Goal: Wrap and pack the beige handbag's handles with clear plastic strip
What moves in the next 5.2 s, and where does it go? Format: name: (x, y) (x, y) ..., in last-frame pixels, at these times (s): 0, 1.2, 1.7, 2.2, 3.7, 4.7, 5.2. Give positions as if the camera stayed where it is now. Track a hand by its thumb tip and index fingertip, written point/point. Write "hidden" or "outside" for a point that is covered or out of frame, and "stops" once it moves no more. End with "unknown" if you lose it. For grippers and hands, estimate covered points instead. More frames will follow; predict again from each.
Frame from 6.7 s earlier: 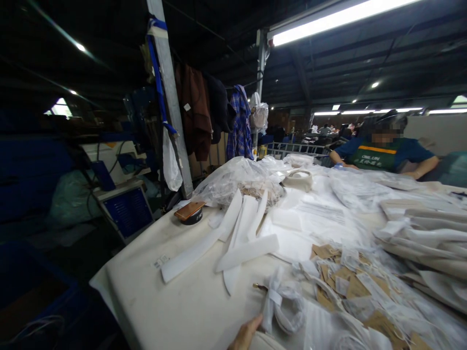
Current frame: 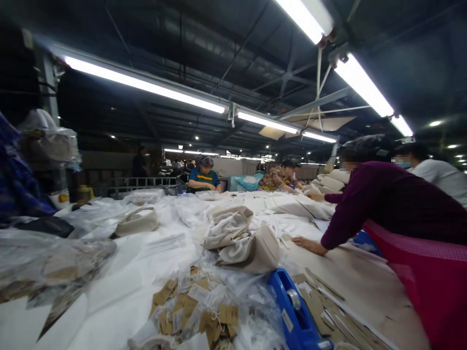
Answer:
beige handbag with wrapped handles: hidden hidden hidden (217, 201) (229, 206) stops
beige handbag with wrapped handles: (228, 227) (228, 227) (228, 227) hidden (236, 225) (181, 300) outside

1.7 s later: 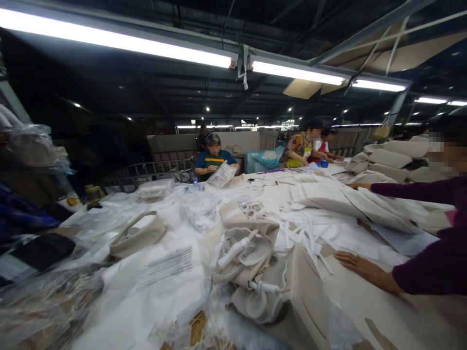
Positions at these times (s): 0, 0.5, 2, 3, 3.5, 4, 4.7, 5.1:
beige handbag with wrapped handles: hidden (222, 232) (245, 206) stops
beige handbag with wrapped handles: (242, 253) hidden (255, 248) outside hidden hidden hidden hidden
right hand: (352, 265)/(340, 262) (255, 209)/(255, 202) (248, 219)/(252, 230) unknown

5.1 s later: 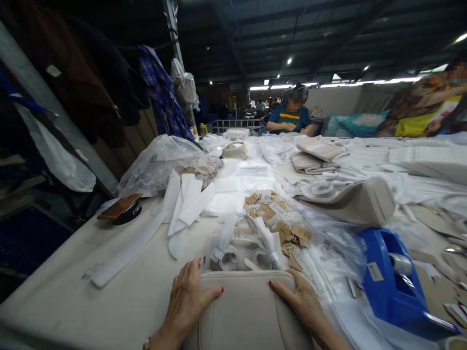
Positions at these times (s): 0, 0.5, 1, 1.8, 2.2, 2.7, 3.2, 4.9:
beige handbag with wrapped handles: (247, 303) (245, 293) (245, 295) (251, 301) (247, 301) (247, 298) (245, 294) (239, 259)
left hand: (217, 282)/(209, 265) (253, 261)/(255, 259) (253, 260)/(260, 266) (250, 247)/(254, 247) (251, 251)/(254, 245) (244, 249)/(249, 246) (219, 246)/(215, 252) (234, 235)/(237, 241)
right hand: (273, 279)/(277, 281) (274, 282)/(279, 287) (274, 282)/(281, 287) (274, 284)/(281, 288) (273, 285)/(280, 288) (271, 277)/(278, 285) (271, 276)/(278, 285) (368, 334)/(358, 321)

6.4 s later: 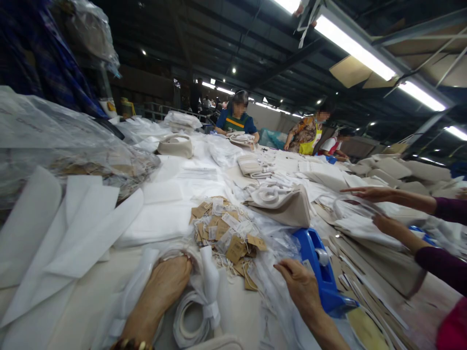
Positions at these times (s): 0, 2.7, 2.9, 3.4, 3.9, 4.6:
beige handbag with wrapped handles: (186, 321) hidden hidden hidden (182, 280) (185, 296)
clear plastic strip: hidden hidden hidden (267, 227) (266, 226) (267, 261)

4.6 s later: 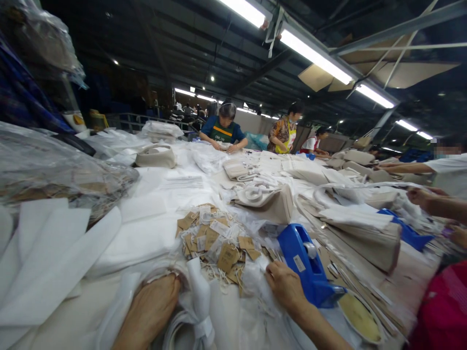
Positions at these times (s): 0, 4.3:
beige handbag with wrapped handles: (175, 321) outside
left hand: (169, 288)/(174, 297) (127, 277)/(135, 281)

